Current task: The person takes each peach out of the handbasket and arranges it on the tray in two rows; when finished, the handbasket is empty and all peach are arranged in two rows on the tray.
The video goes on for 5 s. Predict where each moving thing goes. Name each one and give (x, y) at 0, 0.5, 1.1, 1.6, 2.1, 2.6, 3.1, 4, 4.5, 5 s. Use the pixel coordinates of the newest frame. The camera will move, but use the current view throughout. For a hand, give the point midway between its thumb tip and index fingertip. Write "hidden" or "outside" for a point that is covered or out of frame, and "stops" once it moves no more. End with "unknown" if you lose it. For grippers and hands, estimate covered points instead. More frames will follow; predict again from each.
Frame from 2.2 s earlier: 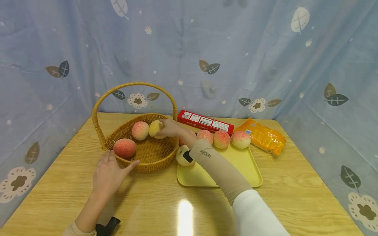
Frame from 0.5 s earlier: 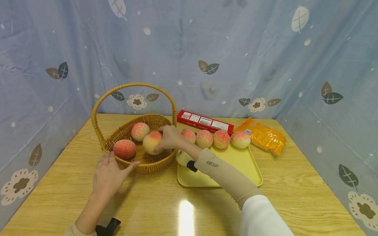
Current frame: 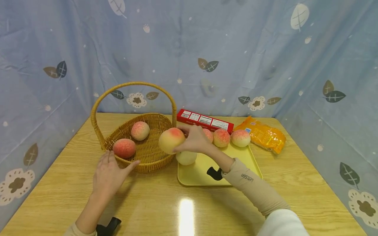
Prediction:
yellow peach with red blush: (171, 141) (203, 138) (213, 149) (208, 155) stops
red speckled peach: (124, 148) (124, 148) (124, 148) (124, 148) (124, 148) (124, 148) (124, 148) (125, 149) (134, 147) (140, 145)
right hand: (172, 140) (206, 138) (216, 149) (211, 157) (209, 154) (197, 140) (156, 145) (124, 150) (133, 145) (140, 145)

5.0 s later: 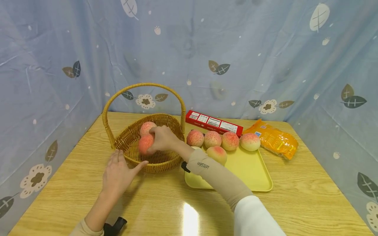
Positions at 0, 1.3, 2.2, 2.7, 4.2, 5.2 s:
red speckled peach: (148, 145) (206, 151) (243, 152) (239, 158) stops
right hand: (148, 145) (208, 148) (248, 150) (243, 156) (227, 136) (176, 130)

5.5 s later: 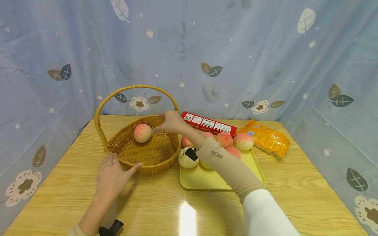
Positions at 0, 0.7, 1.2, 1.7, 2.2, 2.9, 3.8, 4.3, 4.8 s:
pink and cream speckled peach: (142, 133) (142, 133) (142, 133) (142, 131) (138, 129) (162, 131) (221, 145) (239, 145) (255, 147)
right hand: (155, 124) (139, 124) (140, 129) (140, 133) (139, 132) (162, 131) (224, 145) (244, 143) (259, 146)

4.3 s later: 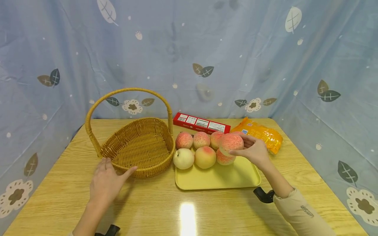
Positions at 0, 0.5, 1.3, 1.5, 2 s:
pink and cream speckled peach: (232, 144) (247, 146) (247, 155) stops
right hand: (236, 142) (252, 144) (251, 155) (249, 156) (247, 154)

